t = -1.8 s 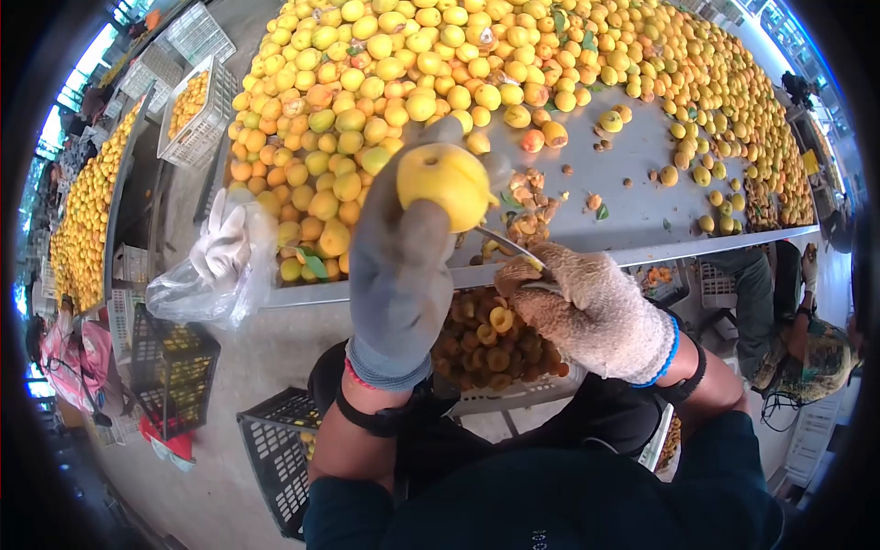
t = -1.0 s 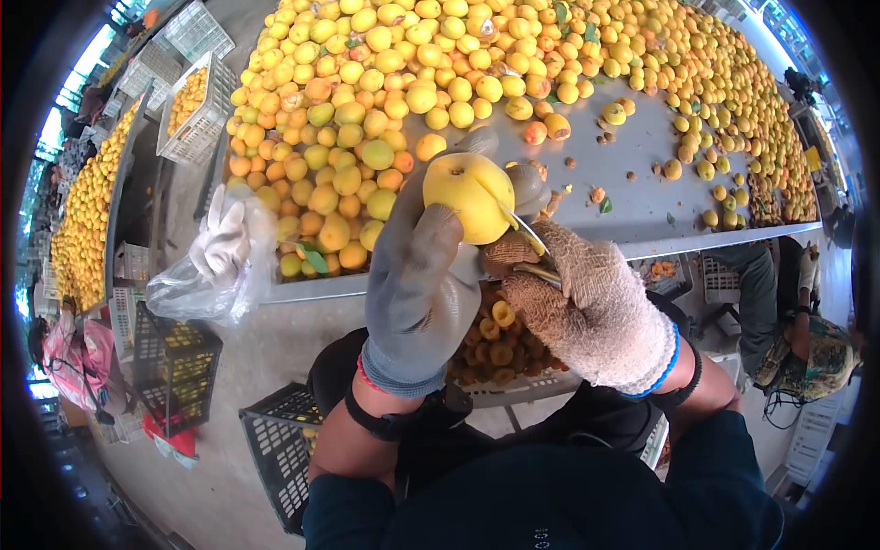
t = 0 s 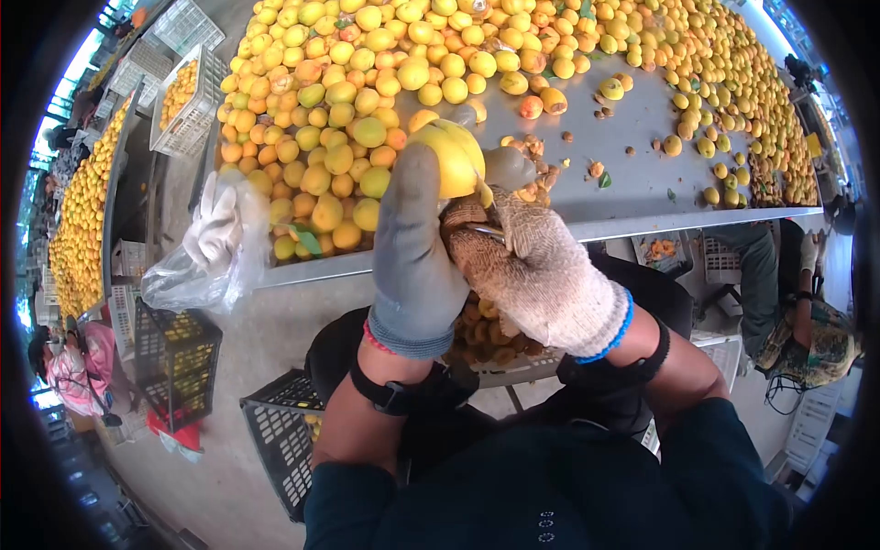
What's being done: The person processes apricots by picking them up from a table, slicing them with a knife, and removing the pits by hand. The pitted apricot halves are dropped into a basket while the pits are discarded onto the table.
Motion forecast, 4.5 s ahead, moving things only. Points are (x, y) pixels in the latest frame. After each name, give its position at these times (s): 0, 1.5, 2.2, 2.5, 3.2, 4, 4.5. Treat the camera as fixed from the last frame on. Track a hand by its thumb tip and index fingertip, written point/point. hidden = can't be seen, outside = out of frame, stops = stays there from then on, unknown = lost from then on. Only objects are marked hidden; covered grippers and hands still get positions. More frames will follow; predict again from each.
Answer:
yellow apricot: (444, 159) (468, 152) (455, 157) (441, 156) (439, 148) (495, 157) (543, 130)
red-handled curved knife with pitting scoop: (490, 206) (511, 178) (490, 179) (476, 183) (473, 173) (521, 181) (559, 152)
left hand: (411, 154)/(468, 127) (468, 151)/(489, 128) (438, 144)/(476, 138) (419, 130)/(468, 130) (413, 138)/(456, 135) (478, 133)/(507, 135) (545, 126)/(560, 129)
right hand: (458, 246)/(447, 235) (489, 211)/(480, 227) (478, 221)/(476, 226) (465, 214)/(462, 214) (458, 211)/(453, 223) (502, 215)/(492, 227) (547, 173)/(539, 180)

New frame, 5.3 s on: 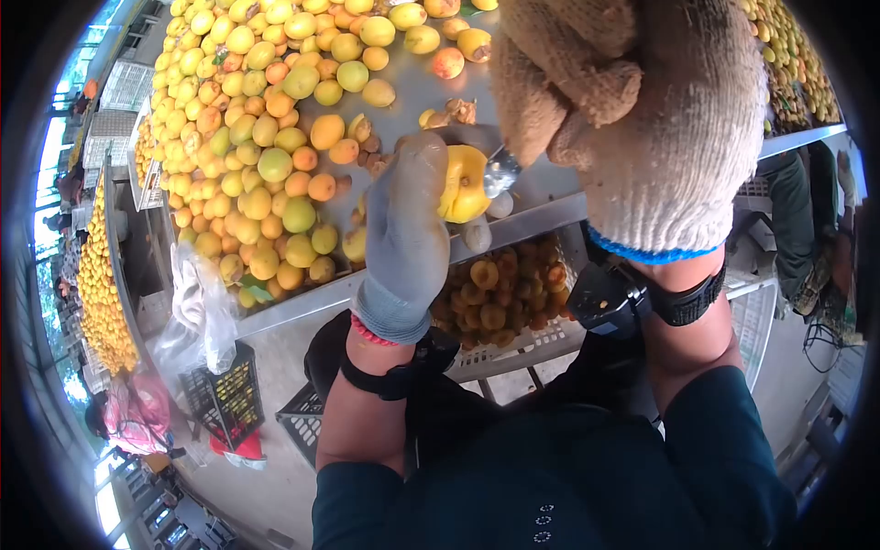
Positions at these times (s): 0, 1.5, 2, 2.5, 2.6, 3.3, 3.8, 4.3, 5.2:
yellow apricot: (462, 184) (459, 197) (451, 207) (440, 213) (428, 218) (443, 212) (456, 207) (441, 213) (447, 255)
red-handled curved knife with pitting scoop: (529, 137) (614, 29) (605, 44) (586, 34) (528, 11) (370, 149) (618, 44) (594, 75) (594, 103)
left hand: (441, 166)/(474, 141) (462, 199)/(449, 128) (457, 204)/(428, 121) (449, 210)/(408, 128) (447, 210)/(406, 129) (448, 195)/(413, 143) (428, 152)/(471, 163) (459, 203)/(417, 140) (441, 228)/(418, 169)

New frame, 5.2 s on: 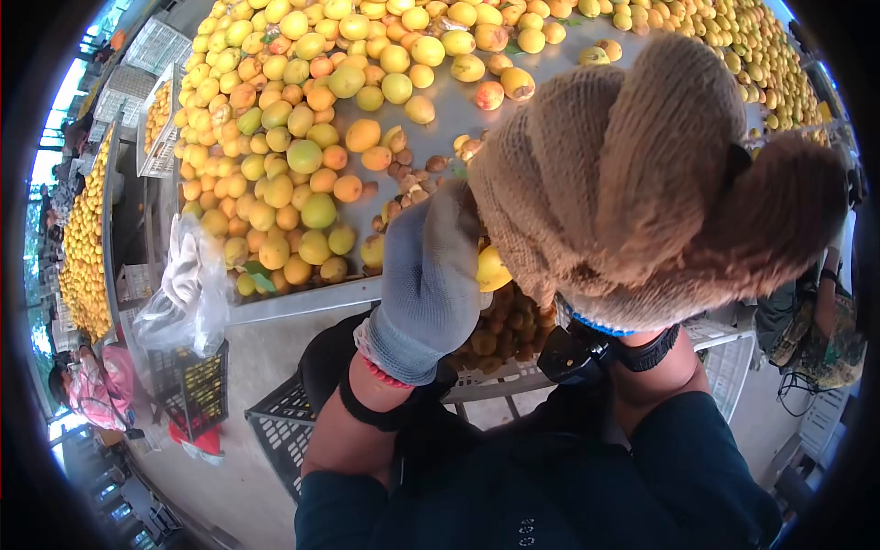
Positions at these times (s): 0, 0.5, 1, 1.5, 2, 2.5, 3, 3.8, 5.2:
yellow apricot: (491, 265) (489, 273) (481, 261) (471, 269) (468, 245) (479, 243) (460, 274) hidden (487, 206)
red-handled curved knife with pitting scoop: (687, 165) (677, 144) (702, 101) (623, 146) (675, 102) (674, 113) (715, 120) (694, 112) (613, 111)
left hand: (486, 241)/(481, 184) (465, 236)/(467, 175) (438, 195)/(467, 183) (494, 259)/(483, 183) (511, 254)/(485, 183) (473, 212)/(485, 194) (515, 255)/(461, 176) (505, 239)/(466, 169) (502, 193)/(475, 142)
right hand: (823, 141)/(667, 204) (812, 111)/(649, 197) (710, 50)/(613, 139) (491, 163)/(499, 215) (664, 69)/(580, 173) (745, 61)/(662, 135) (695, 117)/(622, 107) (716, 119)/(676, 173) (633, 61)/(555, 111)

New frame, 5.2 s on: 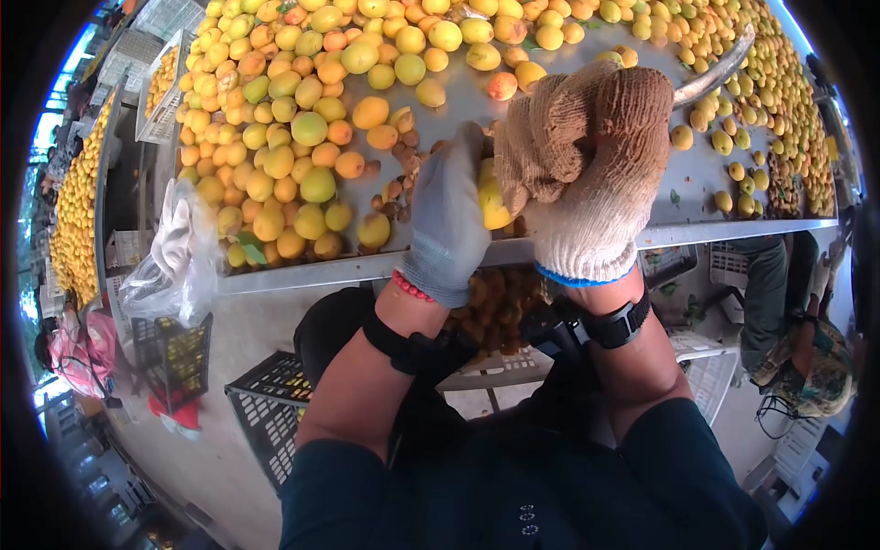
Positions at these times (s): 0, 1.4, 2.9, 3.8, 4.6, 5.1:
yellow apricot: (494, 194) (509, 197) (424, 171) (483, 203) (474, 229) (463, 246)
red-handled curved knife with pitting scoop: (639, 113) (601, 118) (567, 140) (685, 120) (590, 109) (582, 91)
left hand: (510, 182)/(488, 129) (502, 160)/(495, 141) (424, 190)/(440, 158) (497, 219)/(494, 175) (507, 244)/(496, 190) (501, 247)/(504, 207)
right hand: (663, 69)/(584, 104) (668, 52)/(640, 74) (544, 109)/(508, 101) (741, 78)/(638, 34) (636, 24)/(603, 60) (627, 94)/(544, 131)

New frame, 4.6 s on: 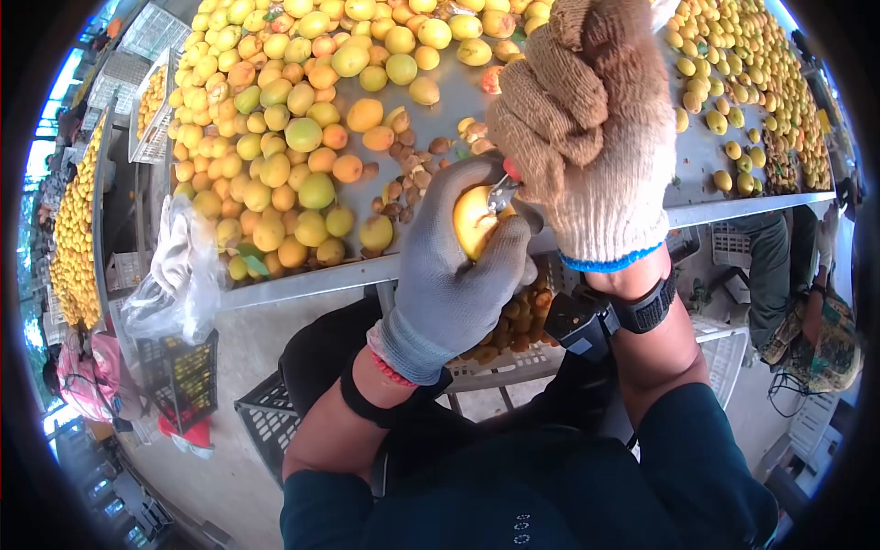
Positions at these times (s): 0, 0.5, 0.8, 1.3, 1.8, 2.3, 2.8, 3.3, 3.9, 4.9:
yellow apricot: (481, 221) (472, 239) (469, 226) (482, 229) (473, 227) (483, 188) (467, 185) (471, 190) (482, 195) hidden
red-handled curved knife with pitting scoop: (591, 89) (585, 69) (597, 69) (606, 81) (598, 74) (644, 83) (615, 80) (581, 101) (556, 113) (460, 152)
left hand: (517, 234)/(501, 180) (510, 237)/(510, 196) (514, 237)/(519, 203) (503, 230)/(482, 160) (523, 250)/(505, 179) (507, 200)/(493, 154) (475, 193)/(450, 137) (491, 192)/(453, 137) (459, 140)/(501, 159) (408, 127)/(431, 142)
right hand: (629, 4)/(602, 39) (630, 70)/(550, 111) (612, 17)/(560, 60) (585, 54)/(537, 26) (533, 134)/(483, 72) (702, 10)/(660, 29) (594, 3)/(586, 51) (578, 9)/(560, 64) (588, 39)/(560, 65) (453, 177)/(438, 147)

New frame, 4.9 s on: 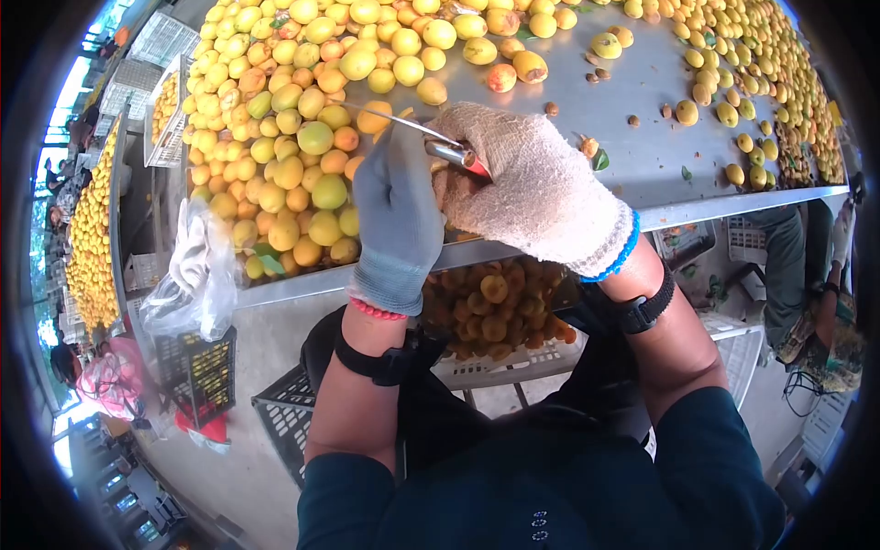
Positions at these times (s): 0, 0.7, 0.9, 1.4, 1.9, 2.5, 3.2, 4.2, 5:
yellow apricot: hidden (419, 173) (439, 167) (481, 182) (476, 176) (484, 182) (509, 171) (472, 162) (457, 179)
red-handled curved knife with pitting scoop: (461, 151) (576, 105) (595, 93) (602, 81) (622, 73) (582, 93) (552, 130) (522, 134) (493, 157)
left hand: (409, 129)/(435, 142) (448, 172)/(426, 132) (473, 177)/(454, 140) (495, 192)/(493, 197) (480, 197)/(487, 142) (485, 205)/(488, 157) (499, 190)/(509, 135) (459, 161)/(461, 105) (448, 184)/(443, 109)
right hand: (454, 176)/(440, 147) (549, 54)/(510, 50) (612, 11)/(608, 39) (597, 6)/(577, 15) (594, 24)/(553, 24) (606, 5)/(585, 18) (559, 69)/(557, 86) (481, 171)/(487, 150) (475, 169)/(490, 159)

